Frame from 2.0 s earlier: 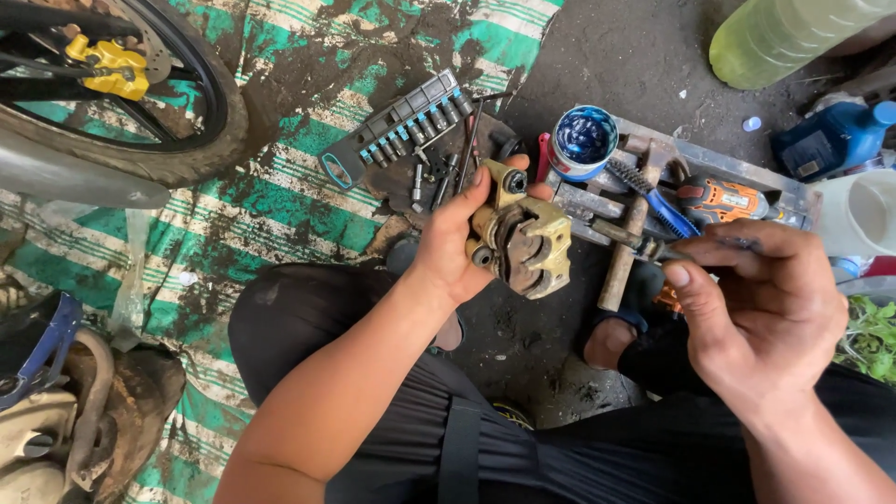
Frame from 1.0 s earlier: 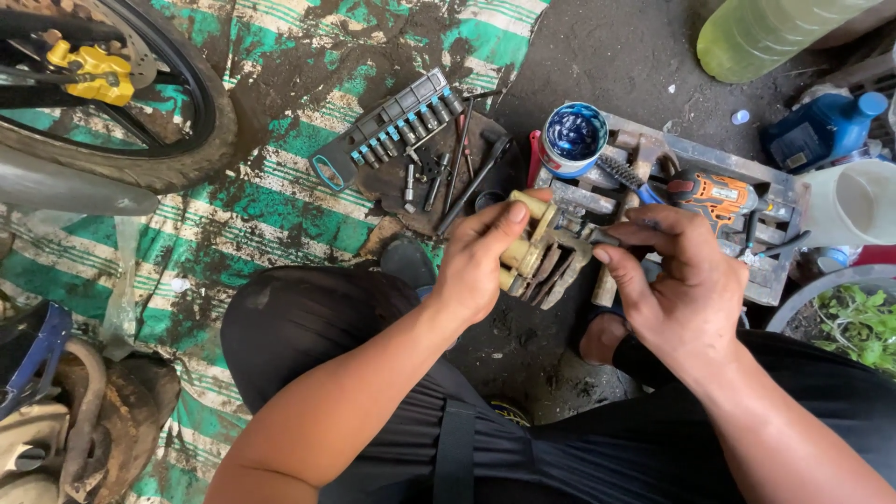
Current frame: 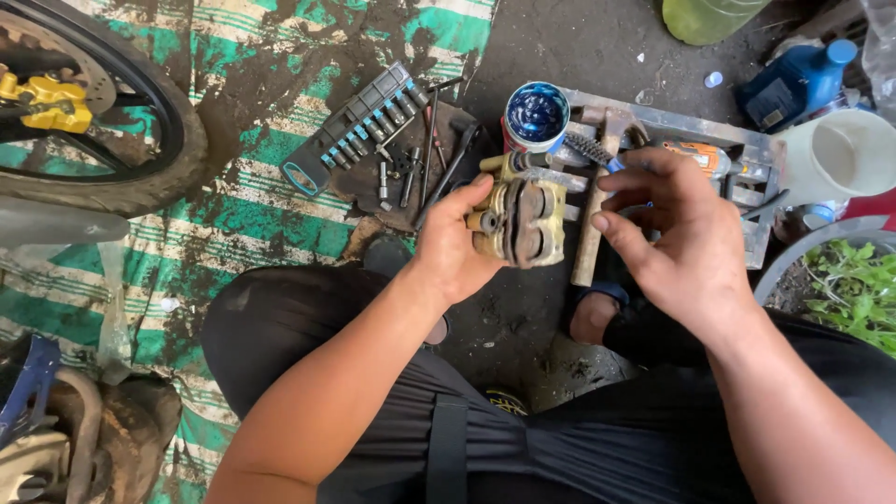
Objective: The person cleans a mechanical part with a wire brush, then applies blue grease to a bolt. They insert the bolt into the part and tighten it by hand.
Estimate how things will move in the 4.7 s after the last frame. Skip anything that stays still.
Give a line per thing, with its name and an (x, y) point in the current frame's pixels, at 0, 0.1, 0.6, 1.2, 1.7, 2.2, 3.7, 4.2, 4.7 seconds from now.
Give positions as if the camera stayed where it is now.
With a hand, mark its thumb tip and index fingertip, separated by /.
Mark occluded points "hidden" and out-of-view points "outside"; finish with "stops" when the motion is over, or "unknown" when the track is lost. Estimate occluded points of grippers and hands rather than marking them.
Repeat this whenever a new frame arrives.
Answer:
brass-colored brake caliper: (521, 218) (523, 227) (530, 253) (466, 180) (468, 188) (468, 190) (465, 196) (502, 209) (565, 192)
dark metal caliper slide pin: (539, 161) (542, 166) (552, 197) hidden hidden hidden hidden (528, 172) (629, 175)
left hand: (484, 182)/(524, 176) (475, 170)/(516, 174) (466, 169)/(553, 188) (451, 176)/(436, 116) (469, 192)/(440, 134) (459, 192)/(433, 136) (481, 226)/(440, 149) (487, 185)/(493, 177) (571, 186)/(567, 178)
right hand: (604, 223)/(633, 160) (606, 235)/(637, 171) (604, 259)/(654, 199) (606, 318)/(537, 233) (574, 324)/(506, 224) (554, 339)/(500, 229) (635, 248)/(640, 184) (886, 108)/outside (808, 137)/(830, 86)

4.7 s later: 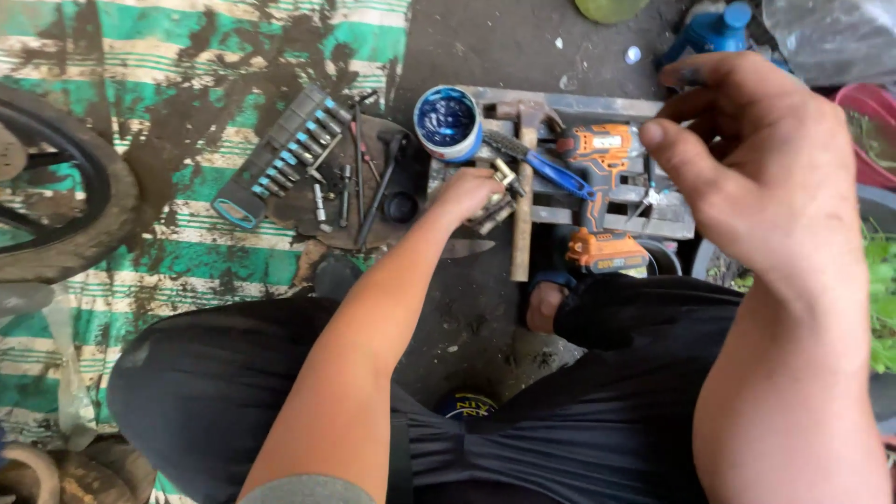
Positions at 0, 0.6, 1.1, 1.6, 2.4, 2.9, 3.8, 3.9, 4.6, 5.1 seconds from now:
brass-colored brake caliper: (491, 197) (492, 188) (492, 188) (503, 192) (448, 212) (348, 208) (344, 220) (346, 220) (357, 222) (343, 229)
dark metal caliper slide pin: (515, 188) (500, 178) (500, 178) (517, 188) (347, 187) (94, 221) (145, 220) (150, 219) (148, 230) (111, 241)
left hand: (498, 190)/(497, 181) (430, 188)/(426, 184) (421, 209)/(431, 181) (512, 181)/(490, 184) (422, 184)/(473, 174) (318, 183)/(372, 156) (346, 221)/(353, 171) (347, 220)/(355, 172) (344, 217)/(362, 173) (334, 221)/(356, 180)
right hand: (660, 134)/(669, 81) (654, 125)/(673, 61) (855, 40)/(663, 76) (853, 68)/(683, 74) (631, 248)/(559, 142) (478, 332)/(422, 185) (467, 267)/(427, 211) (469, 264)/(430, 213) (456, 369)/(420, 242) (447, 354)/(400, 235)

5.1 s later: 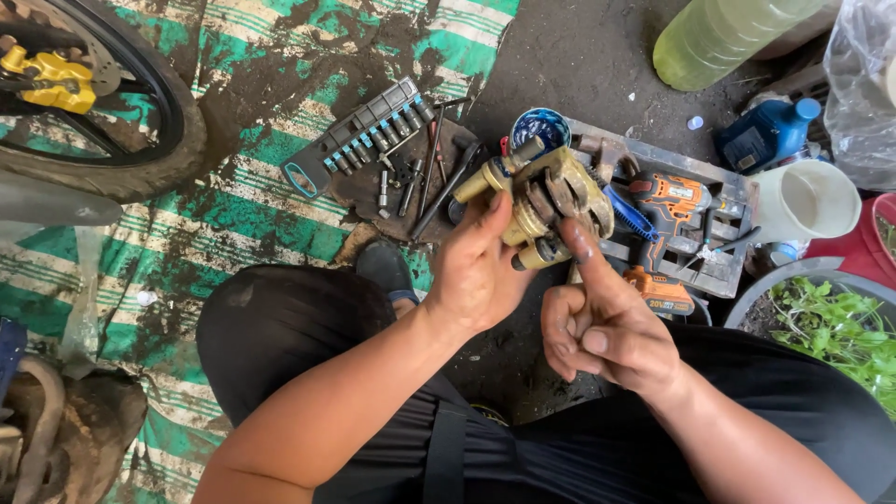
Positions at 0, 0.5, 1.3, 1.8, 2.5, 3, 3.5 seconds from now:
brass-colored brake caliper: (543, 204) (552, 214) (539, 235) (564, 216) stops
silver bolt: (384, 189) (384, 189) (384, 189) (384, 189) (384, 189) (395, 198) (423, 169)
left hand: (503, 199)/(536, 167) (512, 213)/(537, 179) (550, 226)/(535, 220) (559, 210)/(545, 193) (383, 156)/(382, 156) (402, 207)/(394, 194) (422, 167)/(421, 174)
right hand: (590, 341)/(559, 225) (557, 318)/(555, 222) (655, 278)/(645, 210) (689, 267)/(688, 212) (639, 261)/(644, 190) (626, 278)/(636, 220) (628, 271)/(640, 215)

